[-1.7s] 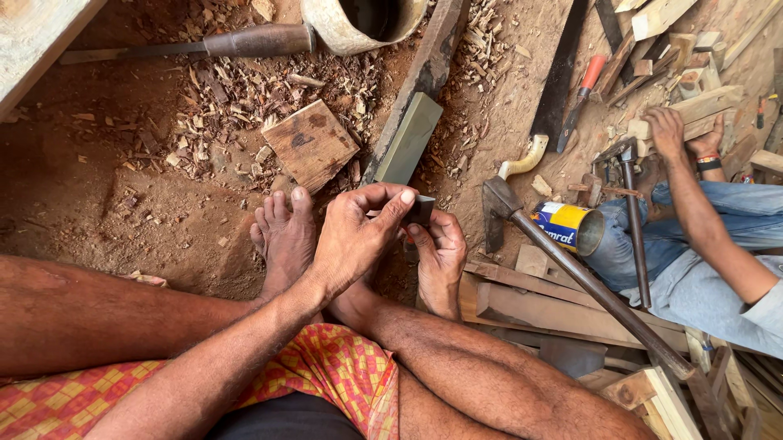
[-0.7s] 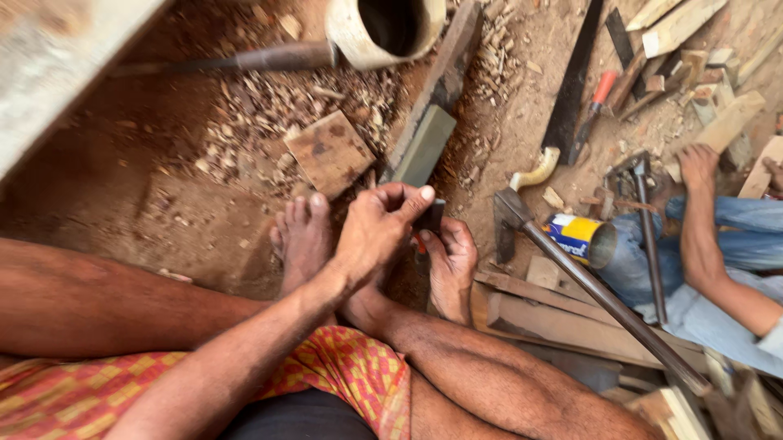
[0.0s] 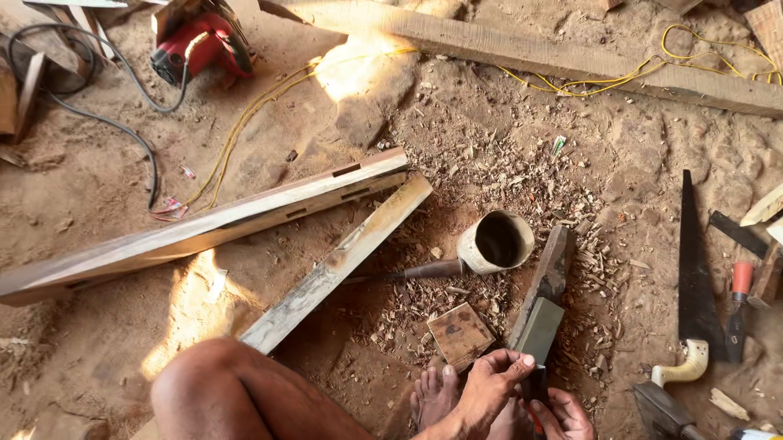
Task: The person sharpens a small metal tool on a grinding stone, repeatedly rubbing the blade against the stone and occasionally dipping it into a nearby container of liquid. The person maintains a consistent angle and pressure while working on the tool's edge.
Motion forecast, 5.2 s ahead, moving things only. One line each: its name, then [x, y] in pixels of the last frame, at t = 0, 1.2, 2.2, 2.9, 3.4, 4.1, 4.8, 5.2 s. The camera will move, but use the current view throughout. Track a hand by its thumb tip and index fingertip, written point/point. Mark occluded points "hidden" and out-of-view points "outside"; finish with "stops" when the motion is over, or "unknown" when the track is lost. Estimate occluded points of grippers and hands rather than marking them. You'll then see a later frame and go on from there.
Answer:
wide chisel with orange neck and wooden handle: [536, 403] [535, 405] [537, 405] [532, 430] outside [574, 368] [558, 379] [572, 344]
left hand: [531, 360]/[530, 365] [534, 351]/[536, 361] [537, 362]/[538, 369] [534, 390]/[551, 398] [537, 380]/[550, 368] [540, 412]/[572, 369] outside/[539, 382] [558, 393]/[564, 343]
right hand: [535, 399]/[540, 386] [533, 406]/[540, 391] [536, 411]/[543, 396] outside/[505, 421] outside/[527, 417] [576, 384]/[577, 353] [556, 400]/[563, 368] [571, 374]/[574, 343]

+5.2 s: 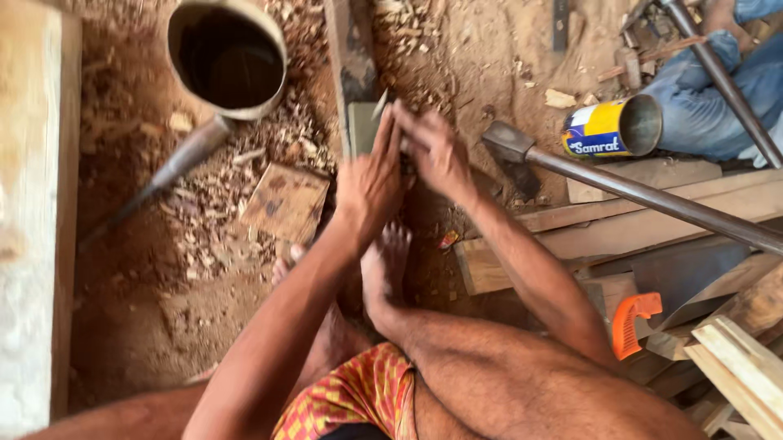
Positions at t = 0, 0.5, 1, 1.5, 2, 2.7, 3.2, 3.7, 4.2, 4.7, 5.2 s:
wide chisel with orange neck and wooden handle: [400, 121] [384, 165] [386, 200] [409, 132] [444, 152] [451, 186] [440, 199] [438, 201] [437, 201] [432, 202] [433, 212]
left hand: [407, 179]/[392, 125] [384, 198]/[374, 142] [383, 245]/[378, 184] [391, 200]/[388, 141] [414, 195]/[395, 134] [416, 212]/[394, 150] [418, 231]/[379, 171] [414, 231]/[379, 176] [418, 227]/[383, 165] [411, 230]/[387, 178] [395, 245]/[383, 193]
right hand: [414, 149]/[399, 121] [397, 167]/[380, 145] [388, 192]/[371, 172] [417, 132]/[404, 106] [418, 143]/[403, 118] [421, 184]/[402, 157] [417, 196]/[394, 168] [416, 195]/[392, 169] [416, 196]/[391, 168] [404, 199]/[381, 171] [397, 205]/[379, 179]

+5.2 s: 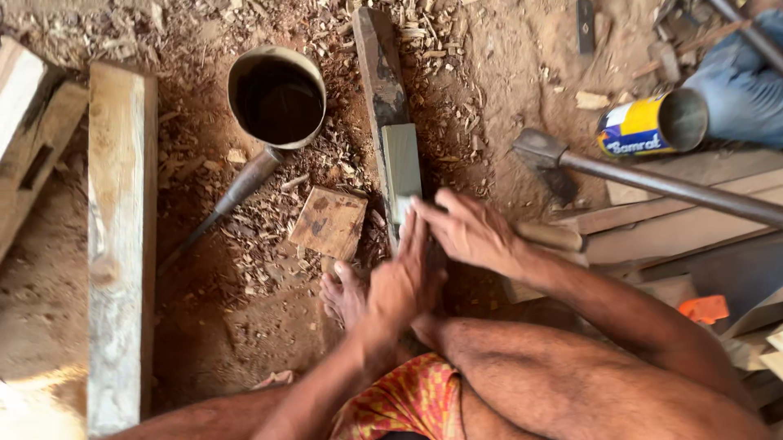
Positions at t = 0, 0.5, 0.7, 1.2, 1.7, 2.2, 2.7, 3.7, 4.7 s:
wide chisel with orange neck and wooden handle: [471, 222] [472, 232] [480, 175] [455, 168] [445, 148] [436, 184] [443, 144] [311, 164] [210, 148]
left hand: [435, 257]/[421, 207] [440, 261]/[419, 206] [452, 202]/[429, 149] [440, 248]/[442, 186] [418, 199]/[423, 149] [438, 242]/[422, 195] [433, 202]/[419, 149] [276, 205]/[292, 185] [200, 229]/[192, 232]
right hand: [435, 218]/[416, 193] [446, 211]/[426, 191] [450, 174]/[437, 150] [462, 183]/[451, 152] [444, 148]/[433, 137] [448, 189]/[440, 180] [441, 142]/[434, 135] [343, 241]/[319, 186] [390, 215]/[373, 192]

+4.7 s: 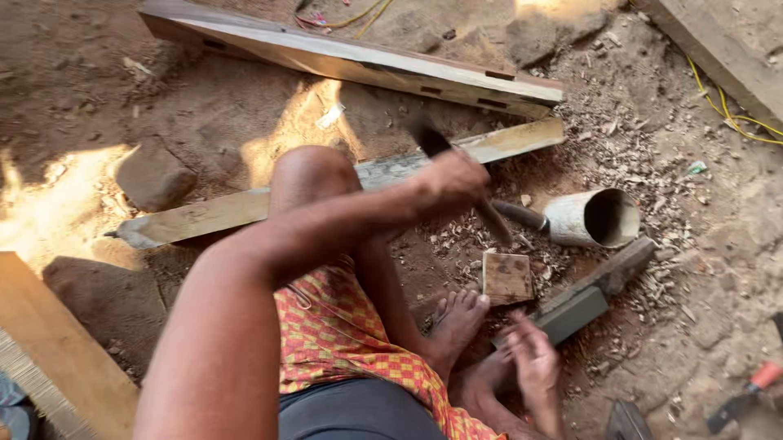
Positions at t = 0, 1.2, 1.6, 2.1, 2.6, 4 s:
wide chisel with orange neck and wooden handle: [459, 181] [385, 111] [401, 124] stops
narrow chisel with dark wooden handle: [495, 207] [495, 207] [495, 207] [495, 207] hidden [522, 391]
left hand: [471, 207]/[462, 201] [408, 106]/[402, 99] [445, 139]/[450, 139] [451, 203]/[453, 200] [510, 280]/[538, 277] [586, 303]/[577, 300]
right hand: [510, 337]/[515, 315] [503, 350]/[502, 336] [491, 355]/[487, 344] [481, 346]/[480, 336] [530, 317]/[554, 298] [537, 395]/[531, 375]

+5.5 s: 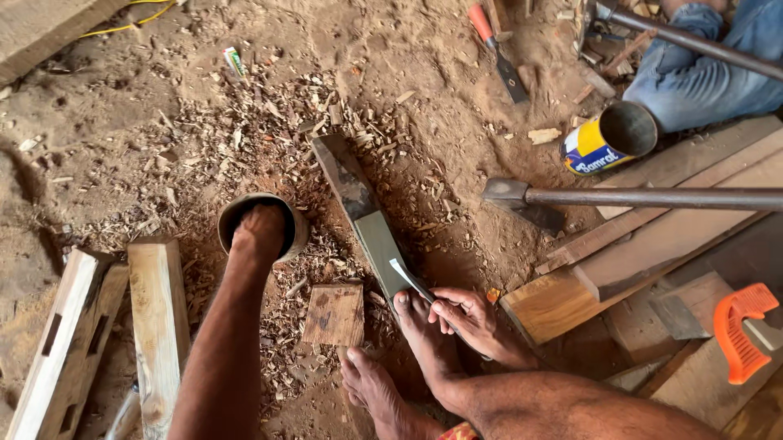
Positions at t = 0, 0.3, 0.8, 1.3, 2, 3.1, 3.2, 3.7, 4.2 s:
narrow chisel with dark wooden handle: [438, 306] [438, 311] [459, 303] [461, 297] [475, 238] [478, 250] [478, 251] [476, 274] [469, 273]
left hand: [274, 234]/[272, 221] [261, 231]/[264, 215] [385, 293]/[398, 265] [391, 257]/[368, 213] [385, 229]/[376, 193] [387, 224]/[366, 201] [382, 225]/[365, 200] [400, 225]/[366, 197] [392, 285]/[391, 278]
right hand: [438, 307]/[426, 297] [439, 308]/[427, 297] [456, 305]/[444, 293] [459, 297]/[445, 284] [472, 247]/[461, 235] [475, 244]/[457, 223] [474, 244]/[457, 222] [463, 251]/[447, 238] [447, 253]/[432, 245]

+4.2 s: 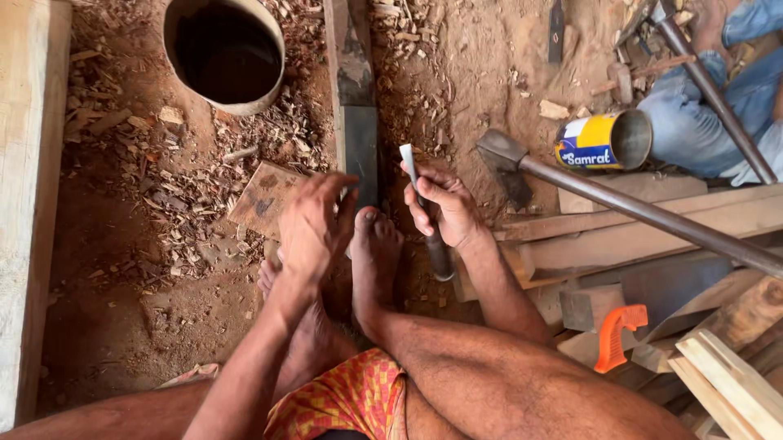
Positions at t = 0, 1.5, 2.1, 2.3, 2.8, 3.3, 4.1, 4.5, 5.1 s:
narrow chisel with dark wooden handle: [425, 210] [453, 227] [447, 199] [445, 197] [437, 224] [435, 234] [436, 197] [432, 173] [436, 225]
left hand: [354, 192]/[354, 184] [394, 239]/[377, 169] [387, 229]/[369, 152] [385, 234]/[373, 147] [374, 243]/[361, 169] [375, 238]/[357, 164] [377, 226]/[355, 151] [372, 206]/[351, 133] [368, 232]/[353, 166]
right hand: [423, 181]/[411, 167] [403, 189]/[391, 174] [394, 171]/[392, 165] [393, 171]/[395, 170] [384, 190]/[381, 176] [376, 188]/[376, 177] [381, 170]/[375, 159] [376, 155]/[380, 154] [378, 183]/[370, 164]

